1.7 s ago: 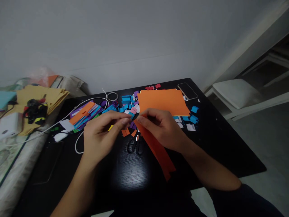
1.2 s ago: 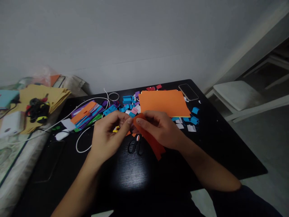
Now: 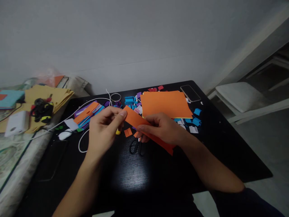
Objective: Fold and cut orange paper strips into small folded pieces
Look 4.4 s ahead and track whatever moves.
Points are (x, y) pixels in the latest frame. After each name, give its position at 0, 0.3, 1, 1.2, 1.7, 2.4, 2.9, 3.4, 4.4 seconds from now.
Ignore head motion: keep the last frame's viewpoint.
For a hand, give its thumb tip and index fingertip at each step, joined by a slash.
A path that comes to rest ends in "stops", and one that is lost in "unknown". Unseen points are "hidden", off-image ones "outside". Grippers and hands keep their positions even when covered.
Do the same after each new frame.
long orange paper strip: (147, 128) (143, 127) (144, 128) (144, 128) (144, 127) (134, 120) (134, 119) (129, 116) (122, 114)
left hand: (126, 112)/(126, 117) (131, 116)/(130, 122) (136, 121)/(132, 126) (136, 121)/(132, 126) (140, 124)/(137, 132) (138, 121)/(136, 127) (138, 121)/(136, 125) (137, 121)/(136, 124) (138, 120)/(138, 125)
right hand: (134, 128)/(136, 134) (135, 130)/(138, 135) (137, 129)/(140, 137) (136, 130)/(140, 137) (136, 127)/(139, 134) (137, 128)/(139, 135) (137, 128)/(141, 134) (138, 129)/(142, 133) (138, 126)/(144, 132)

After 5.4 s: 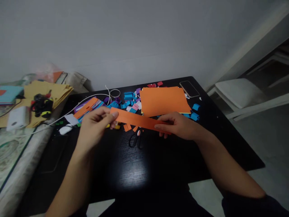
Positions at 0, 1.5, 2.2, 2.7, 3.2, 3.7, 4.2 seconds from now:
long orange paper strip: (140, 121) (156, 149) stops
right hand: (153, 128)/(158, 132) (164, 154)/(160, 155) (163, 154)/(160, 154) (164, 156)/(160, 154) (169, 159)/(164, 154) (172, 157)/(165, 149) (174, 154)/(171, 147)

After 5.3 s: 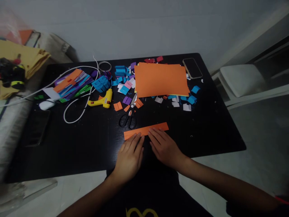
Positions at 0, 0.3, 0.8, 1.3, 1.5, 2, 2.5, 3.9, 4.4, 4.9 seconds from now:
long orange paper strip: (146, 131) (146, 131) (145, 130) (146, 130) (146, 130) (147, 130) (146, 131) (146, 131) (147, 133) (150, 125)
left hand: (141, 147)/(144, 137) (140, 148)/(140, 137) (133, 141)/(137, 137) (131, 140)/(137, 136) (131, 141)/(137, 136) (132, 146)/(136, 134) (126, 146)/(125, 136) (137, 149)/(134, 137) (136, 142)/(137, 137) (133, 136)/(136, 138)
right hand: (152, 142)/(147, 134) (152, 142)/(147, 133) (148, 137)/(144, 135) (143, 138)/(141, 140) (143, 138)/(141, 138) (144, 140)/(139, 135) (145, 140)/(139, 135) (168, 133)/(167, 126) (166, 131)/(162, 127) (168, 121)/(169, 111)

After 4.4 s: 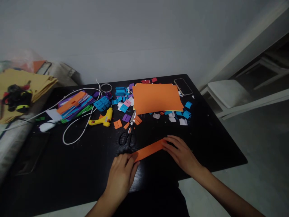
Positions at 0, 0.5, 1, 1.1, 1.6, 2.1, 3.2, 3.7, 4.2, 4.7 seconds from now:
long orange paper strip: (147, 151) (150, 142) (140, 143) (135, 136) (135, 119) (132, 119) (130, 116) (124, 124) (119, 127) (120, 127)
left hand: (136, 162)/(138, 156) (134, 156)/(136, 157) (133, 139)/(135, 136) (131, 124)/(132, 121) (126, 102)/(129, 107) (129, 105)/(127, 101) (139, 122)/(134, 111) (139, 121)/(137, 122) (135, 112)/(136, 111) (135, 112)/(133, 109)
right hand: (167, 148)/(162, 144) (167, 138)/(167, 127) (139, 127)/(139, 124) (131, 124)/(132, 121) (130, 99)/(133, 98) (133, 101)/(136, 99) (137, 113)/(132, 105) (139, 121)/(136, 116) (135, 109)/(137, 96) (134, 105)/(137, 97)

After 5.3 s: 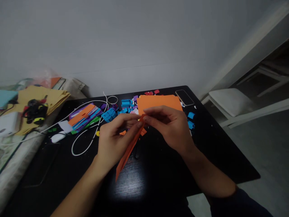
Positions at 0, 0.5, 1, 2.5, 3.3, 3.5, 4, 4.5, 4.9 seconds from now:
long orange paper strip: (130, 146) (133, 147) (132, 145) (133, 141) (137, 156) (141, 158) (151, 149) (156, 141) (142, 129)
left hand: (141, 124)/(140, 118) (139, 123)/(139, 115) (138, 123)/(137, 114) (138, 125)/(139, 115) (135, 123)/(138, 116) (138, 122)/(138, 126) (131, 116)/(131, 120) (137, 121)/(136, 122) (133, 121)/(133, 124)
right hand: (142, 119)/(143, 112) (142, 118)/(143, 113) (145, 116)/(146, 111) (147, 113)/(146, 120) (141, 120)/(143, 118) (137, 125)/(142, 116) (137, 119)/(135, 126) (134, 124)/(134, 131) (134, 126)/(134, 131)

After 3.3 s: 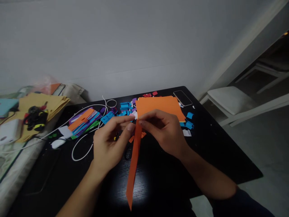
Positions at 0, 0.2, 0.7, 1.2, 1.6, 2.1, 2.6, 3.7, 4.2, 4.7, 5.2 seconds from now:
long orange paper strip: (135, 160) (139, 161) (149, 151) (153, 144) (140, 132) (138, 130) (139, 129) (128, 144) (125, 151) (124, 150) (123, 152)
left hand: (132, 126)/(135, 119) (135, 125)/(135, 129) (129, 119)/(129, 123) (134, 124)/(134, 125) (131, 125)/(131, 127) (130, 127)/(130, 131) (125, 126)/(124, 131) (143, 129)/(145, 130) (137, 125)/(139, 130) (135, 126)/(137, 133) (136, 127)/(136, 132)
right hand: (138, 123)/(139, 121) (134, 128)/(139, 119) (133, 122)/(133, 129) (131, 127)/(132, 134) (132, 129)/(132, 134) (135, 131)/(134, 133) (146, 130)/(147, 132) (140, 121)/(144, 115) (138, 124)/(140, 119) (137, 131)/(138, 123) (138, 130)/(138, 126)

